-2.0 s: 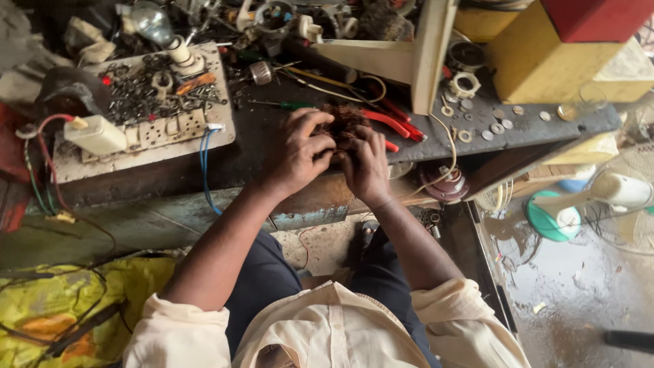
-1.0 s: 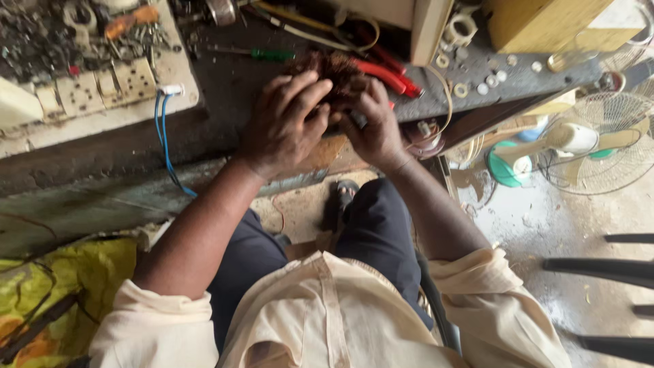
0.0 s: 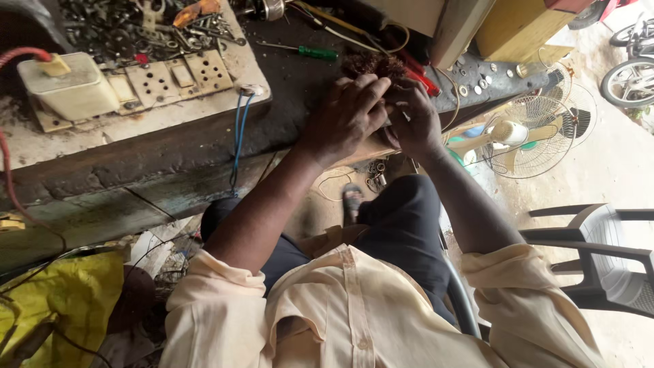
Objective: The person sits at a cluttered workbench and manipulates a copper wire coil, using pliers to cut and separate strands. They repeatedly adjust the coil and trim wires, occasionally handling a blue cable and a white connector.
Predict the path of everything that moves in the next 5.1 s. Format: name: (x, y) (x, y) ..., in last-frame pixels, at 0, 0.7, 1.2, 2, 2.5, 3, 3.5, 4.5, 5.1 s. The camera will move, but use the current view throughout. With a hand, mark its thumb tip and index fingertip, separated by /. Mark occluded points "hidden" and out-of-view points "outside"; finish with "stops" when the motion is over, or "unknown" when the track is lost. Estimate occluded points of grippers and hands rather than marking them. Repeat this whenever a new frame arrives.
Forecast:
copper wire coil stator: (374, 80) (366, 81) (354, 115) (356, 108) (365, 95) stops
left hand: (381, 115)/(381, 101) (367, 117)/(369, 99) (360, 141)/(366, 127) (357, 138)/(363, 125) (365, 127)/(373, 114) (371, 131)/(375, 112) (362, 121)/(366, 105) stops
right hand: (388, 107)/(387, 95) (373, 112)/(375, 98) (360, 145)/(365, 128) (360, 142)/(365, 122) (366, 131)/(372, 116) (367, 127)/(372, 114) (376, 128)/(372, 115) (370, 123)/(369, 113) (367, 123)/(368, 114)

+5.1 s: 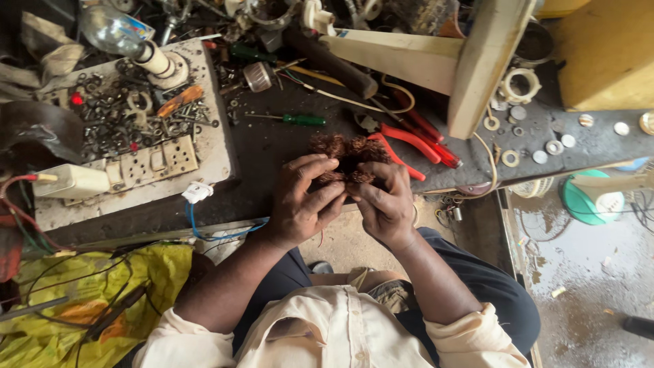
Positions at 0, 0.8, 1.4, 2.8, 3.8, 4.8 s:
left hand: (344, 195)/(341, 185) (345, 194)/(342, 181) (344, 194)/(345, 185) (347, 199)/(342, 172) (340, 198)/(334, 170) (345, 191)/(348, 183)
right hand: (352, 193)/(350, 186) (350, 190)/(352, 184) (354, 191)/(357, 182) (349, 206)/(350, 187) (347, 204)/(347, 190) (351, 197)/(356, 185)

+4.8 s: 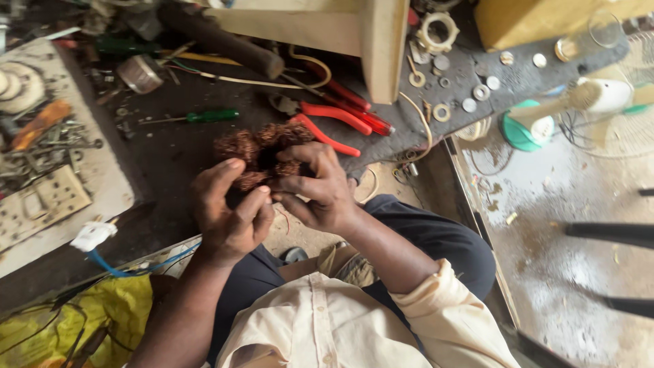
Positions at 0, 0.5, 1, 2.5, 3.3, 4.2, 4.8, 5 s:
copper wire coil stator: (265, 156) (261, 155) (261, 156) (275, 150) (286, 159) stops
left hand: (266, 194)/(264, 187) (265, 189)/(264, 182) (266, 196)/(267, 181) (297, 188)/(283, 162) (301, 200)/(295, 191) (301, 199)/(295, 191) (302, 194)/(296, 188) (302, 192)/(297, 186)
right hand: (276, 198)/(276, 185) (275, 204)/(273, 184) (433, 83)/(434, 72) (380, 122)/(385, 106) (268, 189)/(268, 187) (320, 206)/(322, 186) (317, 215)/(314, 196) (357, 201)/(366, 197)

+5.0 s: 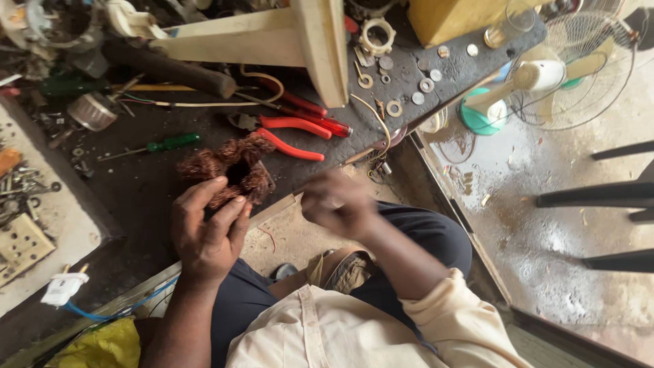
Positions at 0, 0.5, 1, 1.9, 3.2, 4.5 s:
copper wire coil stator: (230, 172) (234, 169) (249, 161) (242, 169) stops
red-handled cutting pliers: (282, 131) (282, 131) (282, 131) (282, 131) (295, 153) (297, 226)
left hand: (250, 202)/(242, 196) (257, 197)/(249, 193) (271, 201)/(265, 190) (266, 203)/(260, 194) (262, 204)/(252, 196) (265, 204)/(256, 192)
right hand: (303, 202)/(311, 197) (392, 86)/(401, 82) (350, 132)/(354, 126) (238, 201)/(227, 198) (293, 173)/(302, 130) (298, 253)/(300, 231)

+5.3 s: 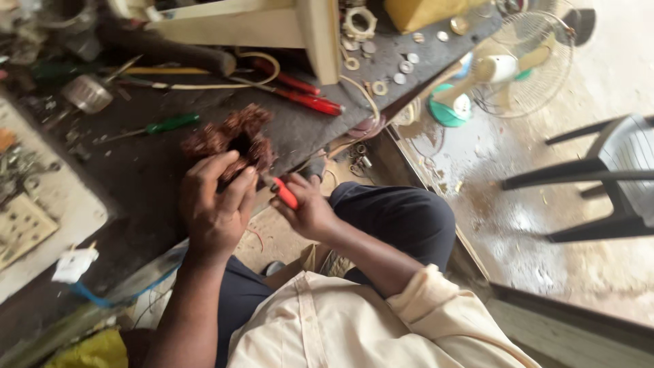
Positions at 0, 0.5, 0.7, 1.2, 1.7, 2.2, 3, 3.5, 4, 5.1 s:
copper wire coil stator: (233, 145) (228, 142) (227, 143) (222, 143) (222, 140) (224, 136) (237, 144) (238, 132) (232, 127) (232, 127)
red-handled cutting pliers: (283, 191) (288, 193) (286, 193) (274, 193) (281, 188) (272, 185) (283, 195) (284, 180) (284, 177) (291, 168)
left hand: (254, 176)/(252, 168) (247, 179)/(241, 167) (246, 178)/(240, 167) (241, 180)/(236, 171) (241, 177)/(237, 169) (243, 178)/(238, 169) (245, 179)/(238, 173) (248, 177)/(238, 162) (129, 310)/(88, 318) unknown
right hand: (274, 205)/(279, 195) (288, 217)/(299, 205) (282, 212)/(287, 202) (264, 210)/(269, 205) (277, 208)/(292, 207) (259, 203)/(270, 196) (273, 217)/(281, 212) (273, 200)/(279, 199) (271, 197)/(278, 198) (278, 188)/(283, 188)

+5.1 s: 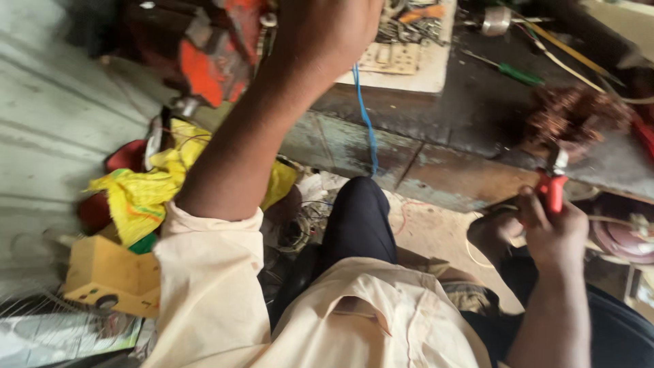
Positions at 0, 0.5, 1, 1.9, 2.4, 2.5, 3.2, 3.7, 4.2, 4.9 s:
copper wire coil stator: (572, 123) (572, 123) (572, 123) (572, 123) (572, 123) (572, 123) (568, 128) (561, 134) stops
red-handled cutting pliers: (553, 187) (549, 180) (551, 180) (559, 182) (554, 175) (557, 184) (539, 195) stops
white plug with blue cable: hidden hidden hidden (44, 234) (248, 189) hidden hidden hidden hidden hidden
right hand: (523, 189)/(521, 195) (523, 187)/(520, 201) (523, 185)/(521, 194) (529, 185)/(525, 194) (523, 184)/(520, 192) (526, 191)/(524, 192) (510, 199)/(515, 200) (522, 202)/(520, 203) (530, 198)/(526, 198) (523, 197)/(521, 195)

